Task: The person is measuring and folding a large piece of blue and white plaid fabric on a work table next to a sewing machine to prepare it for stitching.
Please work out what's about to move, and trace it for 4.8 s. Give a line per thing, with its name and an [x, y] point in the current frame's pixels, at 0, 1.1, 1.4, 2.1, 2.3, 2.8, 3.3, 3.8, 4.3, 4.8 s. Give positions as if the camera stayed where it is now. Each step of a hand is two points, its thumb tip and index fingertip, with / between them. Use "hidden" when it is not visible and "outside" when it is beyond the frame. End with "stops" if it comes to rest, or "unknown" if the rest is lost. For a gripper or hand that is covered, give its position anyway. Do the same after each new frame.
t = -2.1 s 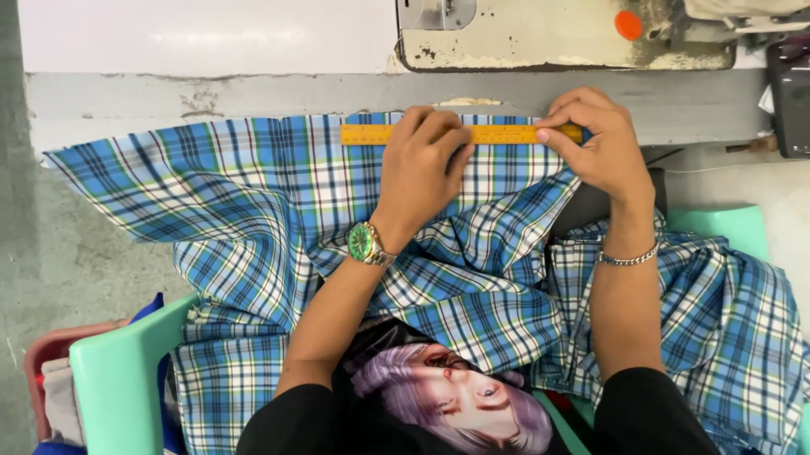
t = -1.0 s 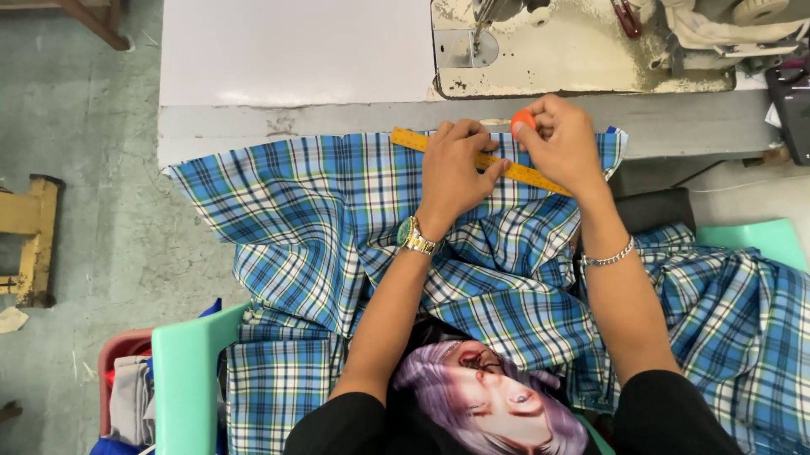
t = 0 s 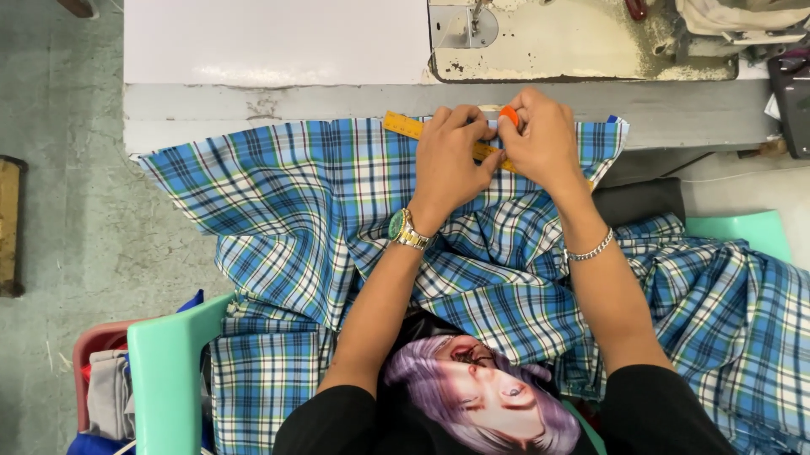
blue and white plaid fabric: [392, 225] [392, 225] [392, 225] [392, 225] [392, 225] [392, 225] [392, 225] [399, 248] [455, 262] [465, 259]
yellow ruler: [478, 150] [485, 156] [482, 154] [490, 160] [491, 162] [562, 146] [650, 65] stops
orange tailor's chalk: [509, 118] [507, 109] [509, 110] [603, 56] stops
left hand: [498, 155]/[489, 141] [499, 154]/[486, 141] [502, 154]/[486, 139] [503, 155]/[487, 142] [498, 160]/[484, 142] [437, 112]/[445, 83] [392, 32]/[377, 4] [476, 108]/[473, 102] [499, 224]/[461, 206] [393, 209]/[355, 219]
right hand: [506, 120]/[507, 121] [506, 107]/[511, 119] [505, 111]/[513, 124] [600, 87]/[618, 73] [535, 184]/[545, 159] [603, 199]/[601, 177] [632, 132]/[662, 92] [577, 189]/[580, 184] [660, 215]/[655, 227] [717, 184]/[707, 202]

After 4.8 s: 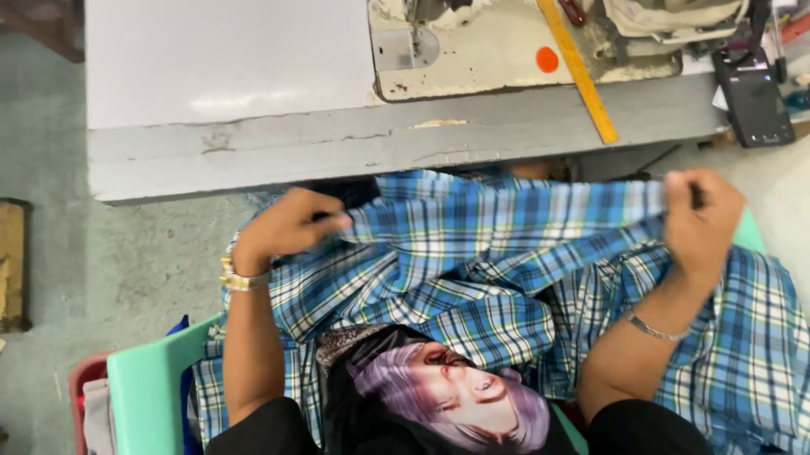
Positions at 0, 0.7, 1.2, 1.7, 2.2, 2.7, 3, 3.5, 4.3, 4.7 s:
blue and white plaid fabric: [437, 263] [408, 241] [412, 241] [404, 244] [401, 244] [402, 240] [402, 241] [408, 236] [413, 246] [410, 247]
yellow ruler: [576, 63] [576, 63] [576, 63] [576, 63] [576, 63] [576, 63] [576, 63] [573, 34] [583, 29] [590, 27]
orange tailor's chalk: [547, 59] [547, 59] hidden hidden hidden hidden hidden [569, 67] [577, 31] [578, 27]
red thread snips: [572, 11] [572, 11] [572, 11] [572, 11] [572, 11] [575, 9] [561, 15] [548, 29] stops
left hand: [353, 218]/[316, 231] [265, 115]/[228, 161] [267, 102]/[227, 145] [261, 102]/[225, 147] [262, 109]/[228, 149] [261, 107]/[226, 148] [261, 108]/[225, 151] [255, 108]/[225, 150] [247, 107]/[212, 147] [243, 111]/[210, 146]
right hand: [674, 170]/[668, 188] [554, 102]/[555, 77] [540, 56]/[555, 34] [524, 37]/[570, 20] [561, 50]/[566, 30] [562, 45]/[566, 44] [572, 46]/[567, 39] [556, 91]/[563, 67] [562, 62]/[575, 32] [574, 57]/[590, 27]

